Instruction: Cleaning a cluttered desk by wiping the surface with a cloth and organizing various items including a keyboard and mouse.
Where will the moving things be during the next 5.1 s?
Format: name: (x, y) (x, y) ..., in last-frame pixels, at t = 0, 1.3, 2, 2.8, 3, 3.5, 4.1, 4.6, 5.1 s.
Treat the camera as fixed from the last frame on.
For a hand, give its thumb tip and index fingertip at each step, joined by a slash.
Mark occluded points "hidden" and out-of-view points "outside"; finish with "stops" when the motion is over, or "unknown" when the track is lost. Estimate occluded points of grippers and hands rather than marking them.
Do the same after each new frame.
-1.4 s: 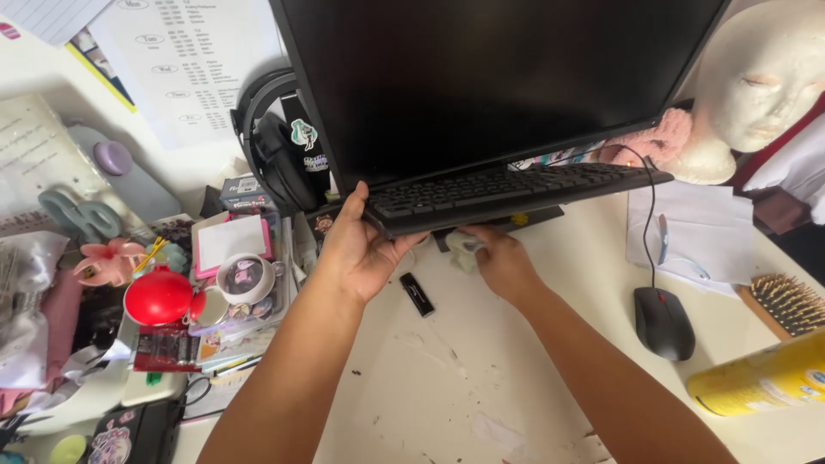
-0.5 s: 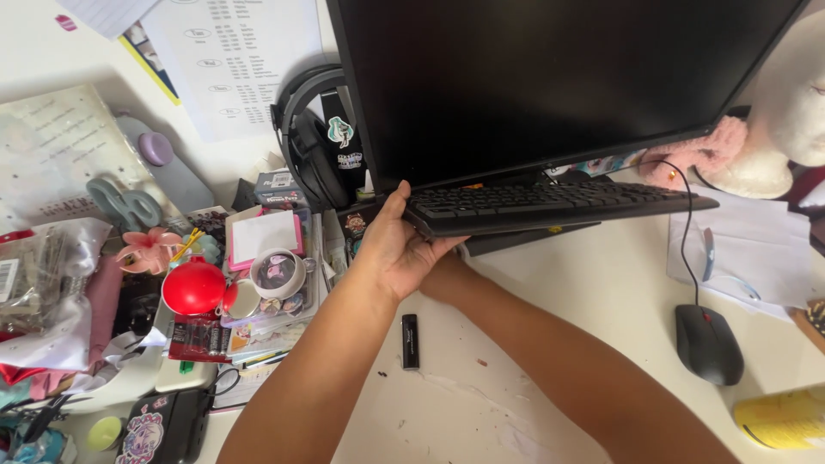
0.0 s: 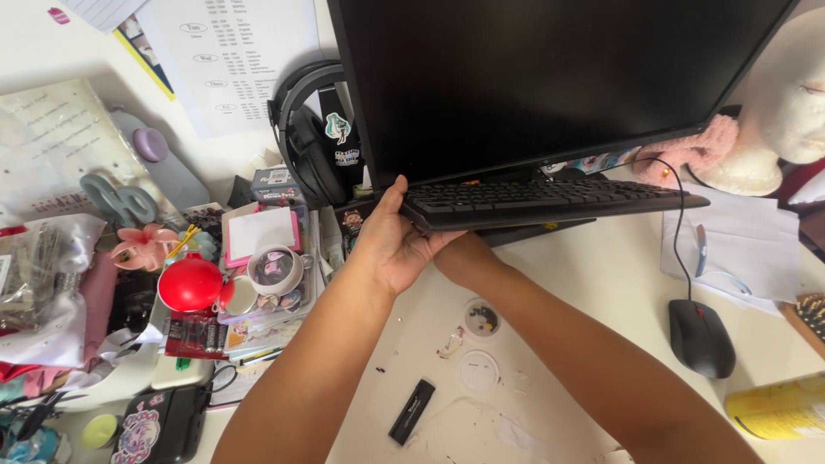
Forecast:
black keyboard: (548, 201) (547, 203) (544, 201) (549, 203) (549, 204) (550, 207) (546, 214) (541, 221) (545, 222)
pale green cloth: hidden hidden (483, 282) (592, 221) (579, 225) (552, 290) (493, 272) (500, 318) (491, 271)
small yellow flower: (550, 226) (550, 226) (550, 226) (550, 226) (550, 226) (550, 226) (550, 226) (550, 226) (492, 295)
left hand: (401, 175)/(436, 192) (388, 179)/(428, 196) (378, 190)/(417, 201) (382, 193)/(421, 203) (384, 195)/(424, 206) (389, 200)/(428, 209) (386, 206)/(425, 215) (385, 210)/(426, 221) (390, 211)/(427, 221)
right hand: (434, 271)/(412, 259) (448, 249)/(441, 254) (483, 293)/(460, 278) (619, 207)/(616, 215) (587, 217)/(591, 225) (545, 307)/(524, 284) (478, 283)/(476, 264) (515, 327)/(475, 308) (492, 286)/(481, 266)

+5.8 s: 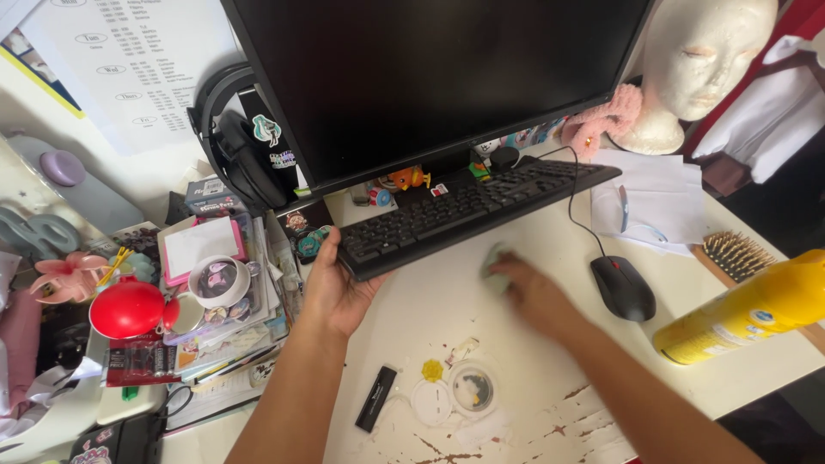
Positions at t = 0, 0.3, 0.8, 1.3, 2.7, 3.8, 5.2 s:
black keyboard: (474, 211) (478, 230) (475, 259) (474, 269) (467, 263) (461, 266) (461, 266)
pale green cloth: (496, 268) (478, 334) (568, 301) (584, 277) (587, 305) (560, 208) (533, 274)
black wired mouse: (623, 287) (623, 287) (630, 283) (660, 269) stops
left hand: (329, 228)/(367, 232) (339, 251)/(369, 243) (344, 283)/(374, 274) (343, 295)/(372, 291) (349, 278)/(322, 268) (434, 303)/(395, 253) (400, 204)/(403, 209)
right hand: (511, 290)/(489, 266) (515, 348)/(471, 332) (592, 296)/(577, 266) (608, 268)/(621, 228) (614, 285)/(603, 291) (589, 229)/(575, 203) (561, 281)/(542, 257)

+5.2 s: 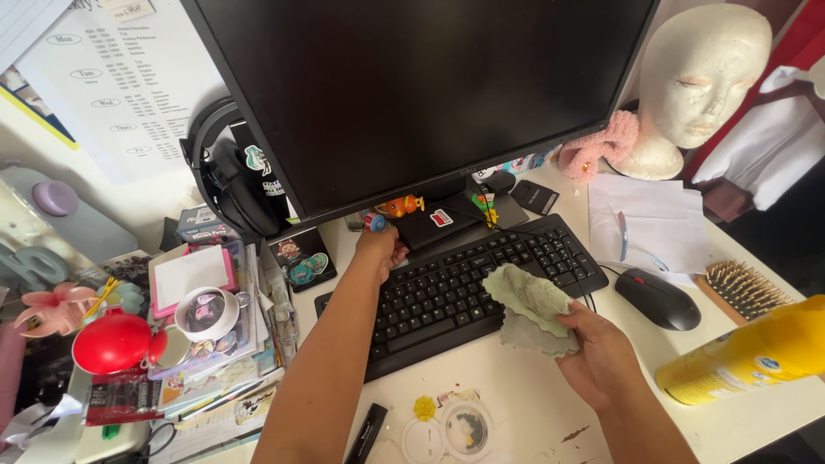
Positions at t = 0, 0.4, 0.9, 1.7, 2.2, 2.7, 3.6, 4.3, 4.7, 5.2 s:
pale green cloth: (530, 308) (525, 301) (469, 262) (572, 278) (516, 243) (414, 236) (443, 216) (438, 230) stops
black power bank with red sticker: (434, 223) (431, 228) (446, 307) (553, 376) (519, 386) stops
orange figurine: (404, 205) (404, 205) (404, 205) (404, 205) (404, 205) (369, 232) (365, 231) (343, 241) (331, 241) (313, 249)
left hand: (396, 231)/(399, 236) (402, 223)/(401, 222) (423, 314)/(423, 284) (514, 365)/(521, 352) (510, 370)/(496, 336) (389, 257)/(384, 234) (369, 245)/(367, 226) (348, 254)/(346, 237) (336, 253)/(331, 235) (320, 261)/(316, 244)
right hand: (559, 317)/(539, 290) (568, 297)/(535, 283) (490, 290)/(473, 248) (598, 281)/(584, 250) (538, 239)/(539, 224) (395, 248)/(388, 241) (426, 235)/(432, 229) (384, 227)/(390, 219) (355, 264)/(352, 266) (362, 246)/(359, 236)

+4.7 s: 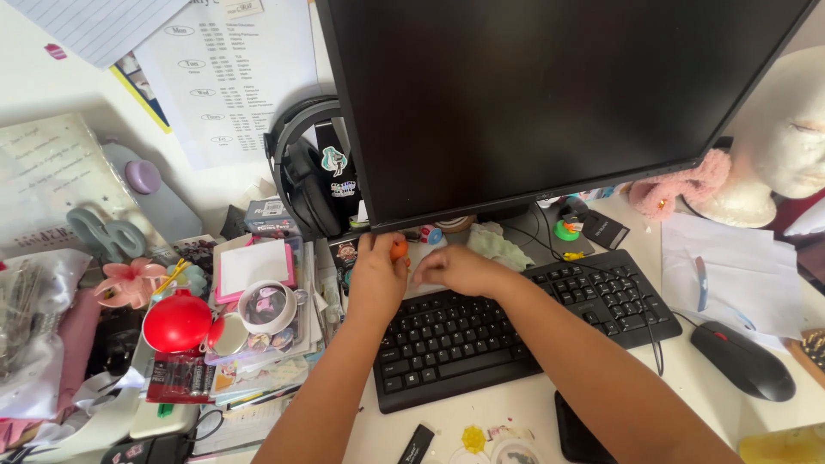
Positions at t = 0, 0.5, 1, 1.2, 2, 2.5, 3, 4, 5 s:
pale green cloth: (498, 246) (498, 246) (498, 246) (498, 246) (498, 246) (498, 246) (498, 246) (498, 246) (394, 251)
orange figurine: (400, 250) (384, 255) (355, 260) (334, 279) (357, 419) (369, 428) (324, 456) outside (323, 456)
pink Kirby figurine: (431, 235) (431, 235) (431, 235) (431, 235) (431, 241) (431, 245) (394, 374) (374, 427) (371, 439)
small gray figurine: (414, 232) (414, 232) (414, 232) (414, 232) (418, 235) (421, 236) (370, 356) (348, 451) (342, 456)
left hand: (400, 262)/(398, 243) (383, 268)/(381, 250) (355, 276)/(351, 254) (332, 299)/(333, 274) (356, 448)/(335, 438) (370, 459)/(344, 439) outside/(299, 453) outside (368, 232)/(350, 198)
right hand: (419, 275)/(413, 277) (420, 257)/(417, 246) (362, 344)/(358, 335) outside (398, 235)/(425, 226) (416, 247)/(435, 233) (370, 388)/(362, 374) outside/(369, 450) (398, 257)/(393, 251)

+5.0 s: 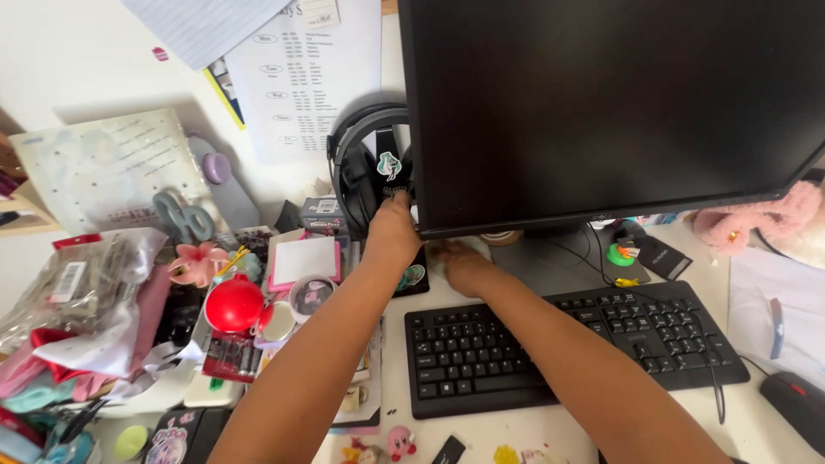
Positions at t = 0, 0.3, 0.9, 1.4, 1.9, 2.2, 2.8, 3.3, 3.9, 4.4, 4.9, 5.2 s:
pale green cloth: (441, 258) (444, 257) (451, 254) (469, 274) (526, 267) (530, 272) (538, 265) (536, 263) hidden hidden (527, 279) (535, 246)
left hand: (419, 238)/(405, 202) (407, 220)/(412, 219) (409, 223)/(409, 226) (414, 227)/(402, 219) (481, 269)/(466, 247) (530, 236)/(500, 223) (537, 235)/(515, 230) (527, 230)/(504, 226) (518, 237)/(493, 232) (524, 238)/(497, 233) (531, 229)/(502, 223) (530, 226)/(500, 220)
right hand: (445, 264)/(439, 258) (421, 260)/(419, 263) (457, 255)/(449, 245) (492, 289)/(482, 288) (538, 274)/(536, 268) (527, 286)/(520, 275) (535, 285)/(524, 270) (536, 281)/(523, 272) (510, 252)/(509, 233) (517, 251)/(511, 246) (556, 282)/(530, 284) (551, 275)/(527, 252)

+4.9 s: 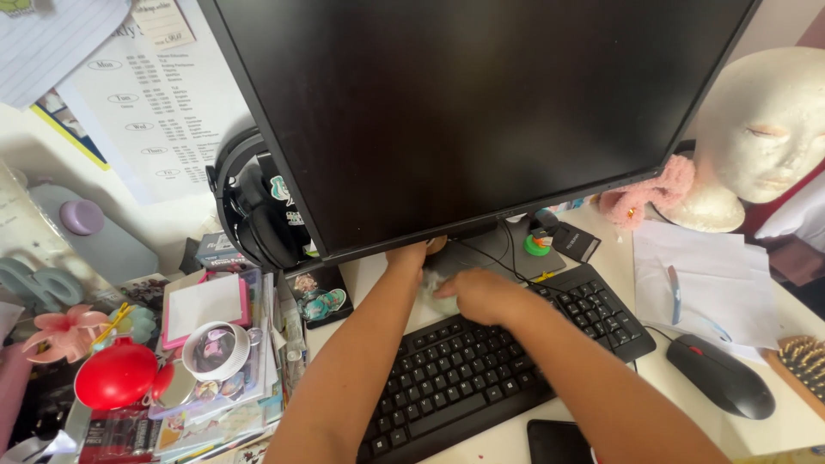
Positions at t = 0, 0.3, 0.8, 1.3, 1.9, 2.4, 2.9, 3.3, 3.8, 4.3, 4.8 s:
pale green cloth: (438, 291) (445, 255) (459, 265) (471, 274) (471, 277) (462, 274) (483, 363) outside (611, 366) (648, 291) (581, 340)
green and black duck figurine: (539, 241) (539, 241) (539, 241) (539, 241) (539, 241) (539, 241) (539, 241) (539, 241) (546, 235) (589, 281) (529, 348)
left hand: (444, 235)/(417, 233) (442, 234)/(414, 230) (438, 231)/(408, 229) (434, 232)/(403, 233) (430, 230)/(397, 232) (432, 228)/(397, 232) (433, 225)/(395, 231) (482, 262)/(468, 247) (566, 248)/(533, 222) (591, 293)/(590, 270) (544, 383)/(534, 337)
right hand: (463, 292)/(442, 296) (462, 283)/(438, 262) (457, 249)/(450, 244) (458, 242)/(463, 243) (451, 244)/(471, 247) (454, 238)/(459, 247) (453, 316)/(450, 323) (495, 408)/(495, 418) (658, 359)/(633, 337) (663, 303)/(681, 290) (606, 319)/(599, 317)

